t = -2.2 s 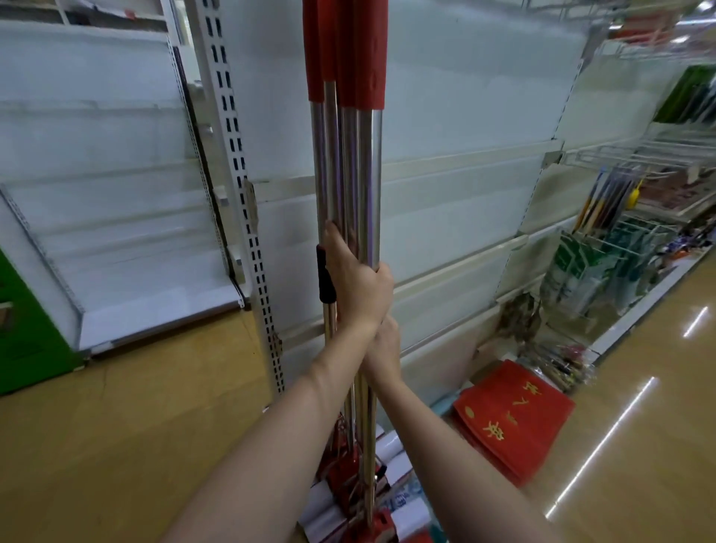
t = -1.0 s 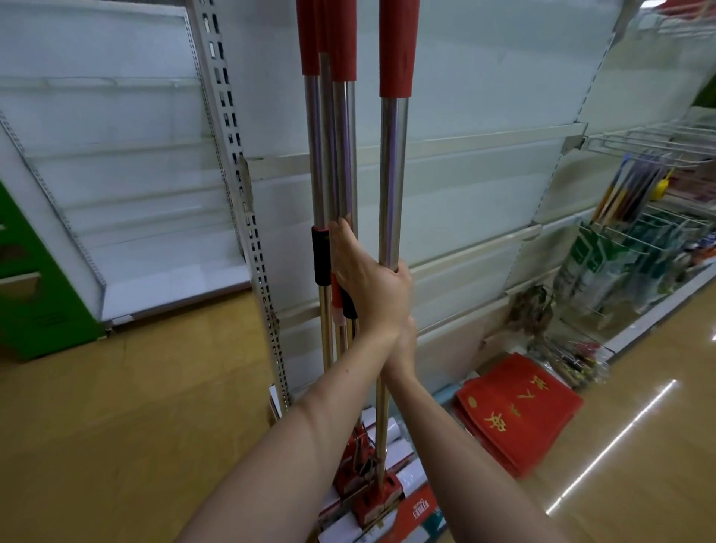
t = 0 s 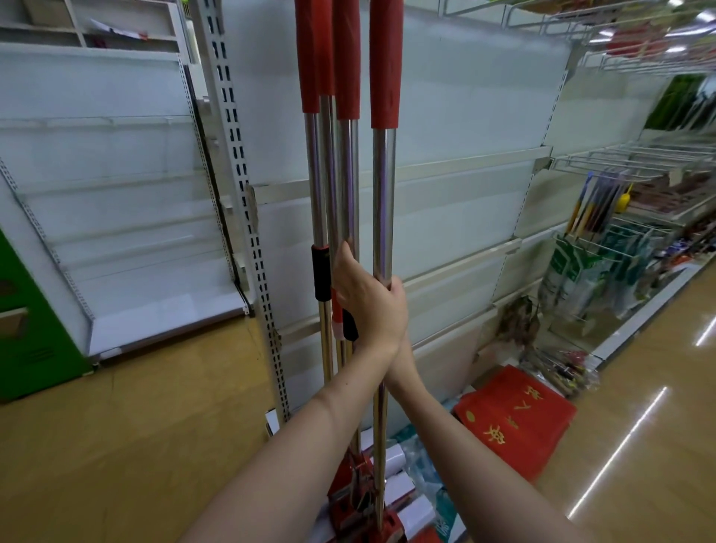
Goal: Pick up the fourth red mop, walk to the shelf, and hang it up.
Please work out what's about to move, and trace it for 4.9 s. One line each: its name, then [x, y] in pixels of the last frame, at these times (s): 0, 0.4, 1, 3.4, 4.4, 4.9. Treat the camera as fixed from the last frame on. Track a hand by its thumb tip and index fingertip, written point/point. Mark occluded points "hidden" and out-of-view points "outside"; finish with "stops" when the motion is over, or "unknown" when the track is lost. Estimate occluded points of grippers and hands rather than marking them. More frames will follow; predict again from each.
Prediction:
red-handled steel sponge mop: [383, 311] [383, 310] [381, 314] [391, 323] [384, 335] [384, 335]
left hand: [386, 278]/[342, 244] [390, 275]/[341, 245] [387, 278]/[340, 246] [399, 276]/[348, 248] [427, 340]/[385, 309] [524, 316]/[487, 291]
right hand: [364, 329]/[363, 328] [362, 328]/[360, 325] [360, 332]/[358, 332] [370, 340]/[369, 340] [418, 362]/[413, 358] [512, 351]/[502, 337]

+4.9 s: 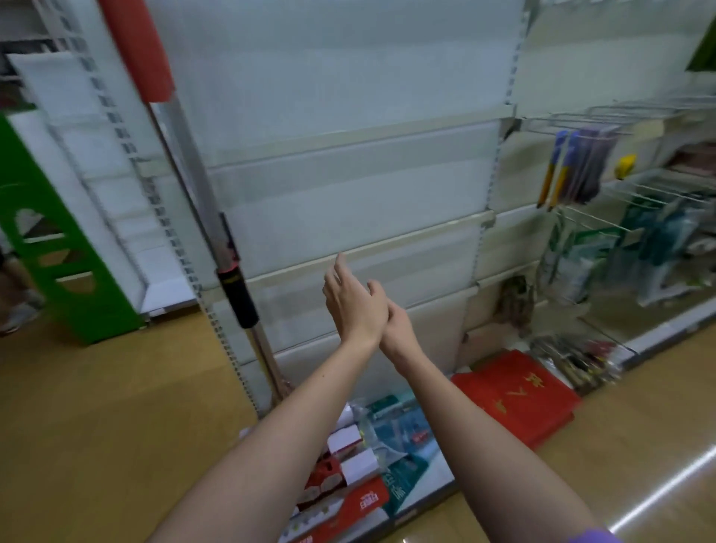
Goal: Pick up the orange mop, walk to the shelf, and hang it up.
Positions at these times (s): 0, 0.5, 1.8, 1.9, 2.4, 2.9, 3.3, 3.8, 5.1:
left hand: [367, 282]/[337, 257] [554, 256]/[533, 235] outside outside outside outside outside outside outside
right hand: [365, 317]/[363, 304] [543, 303]/[544, 292] outside outside outside outside outside outside outside

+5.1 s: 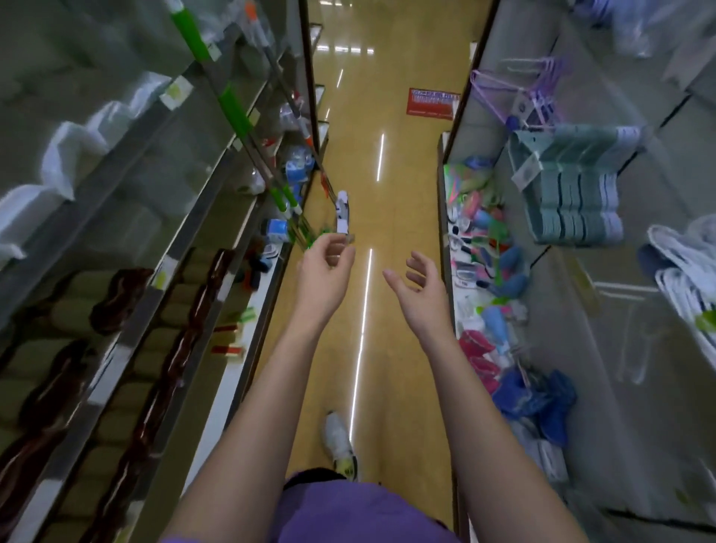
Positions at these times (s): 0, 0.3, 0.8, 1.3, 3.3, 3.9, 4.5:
orange-tipped sponge mop: [304, 132] [304, 132] [304, 132] [304, 132] [322, 152] [308, 152] [309, 186]
left hand: [351, 245]/[351, 237] [340, 153]/[339, 149] [347, 86]/[340, 84] [331, 54]/[322, 52] [301, 49]/[307, 47] [292, 18]/[302, 25] [297, 47]/[311, 53]
right hand: [387, 268]/[412, 250] [385, 188]/[404, 180] [372, 101]/[383, 97] [350, 62]/[356, 60] [311, 78]/[311, 74] [308, 68]/[308, 68] [324, 100]/[324, 103]

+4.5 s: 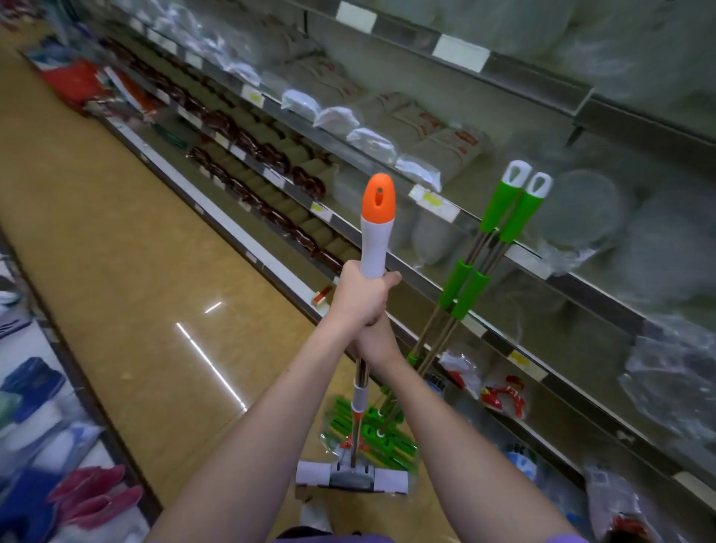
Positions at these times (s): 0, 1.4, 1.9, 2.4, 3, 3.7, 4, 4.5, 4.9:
orange-tipped sponge mop: [362, 364] [153, 242] [80, 195] [19, 147] outside outside outside outside outside
left hand: [397, 274]/[374, 285] [119, 130]/[102, 131] [12, 77]/outside outside outside outside outside outside outside
right hand: [348, 323]/[349, 325] [117, 198]/[119, 199] [26, 149]/[25, 146] outside outside outside outside outside outside

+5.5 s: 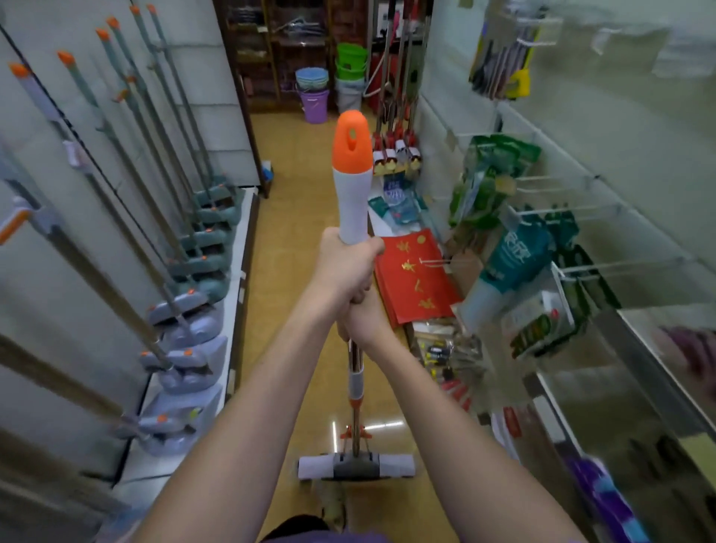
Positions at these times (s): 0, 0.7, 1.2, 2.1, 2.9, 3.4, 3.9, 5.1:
orange-tipped sponge mop: [356, 354] [330, 174] [348, 109] [368, 51] [400, 15] outside outside outside
left hand: [376, 247]/[360, 253] [349, 107]/[338, 105] [366, 64]/[358, 57] [400, 11]/[393, 9] outside outside outside outside
right hand: [342, 301]/[348, 305] [328, 158]/[326, 153] [348, 104]/[349, 96] [389, 48]/[384, 39] [421, 3]/[419, 6] outside outside outside

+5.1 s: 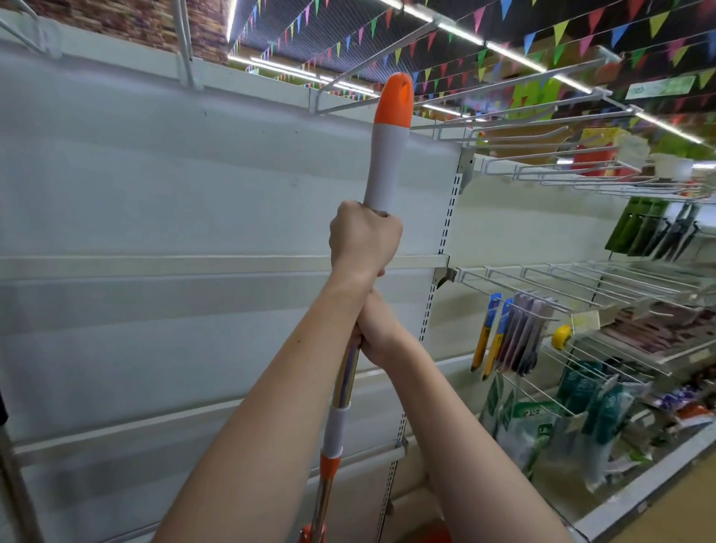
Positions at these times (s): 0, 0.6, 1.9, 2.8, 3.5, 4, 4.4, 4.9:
orange-tipped sponge mop: [341, 397] [335, 398] [363, 417] [360, 419] [375, 436] [387, 439] [384, 439] [367, 422]
left hand: [377, 220]/[377, 229] [376, 219]/[374, 220] [396, 221]/[396, 219] [390, 235]/[387, 237] [393, 232]/[390, 231] [396, 229]/[395, 225] [394, 234]/[392, 232] [389, 232]/[388, 230]
right hand: [342, 302]/[360, 299] [341, 297]/[350, 291] [365, 306]/[381, 298] [351, 321]/[372, 315] [355, 327]/[374, 317] [359, 323]/[380, 313] [357, 324]/[377, 314] [349, 317]/[368, 311]

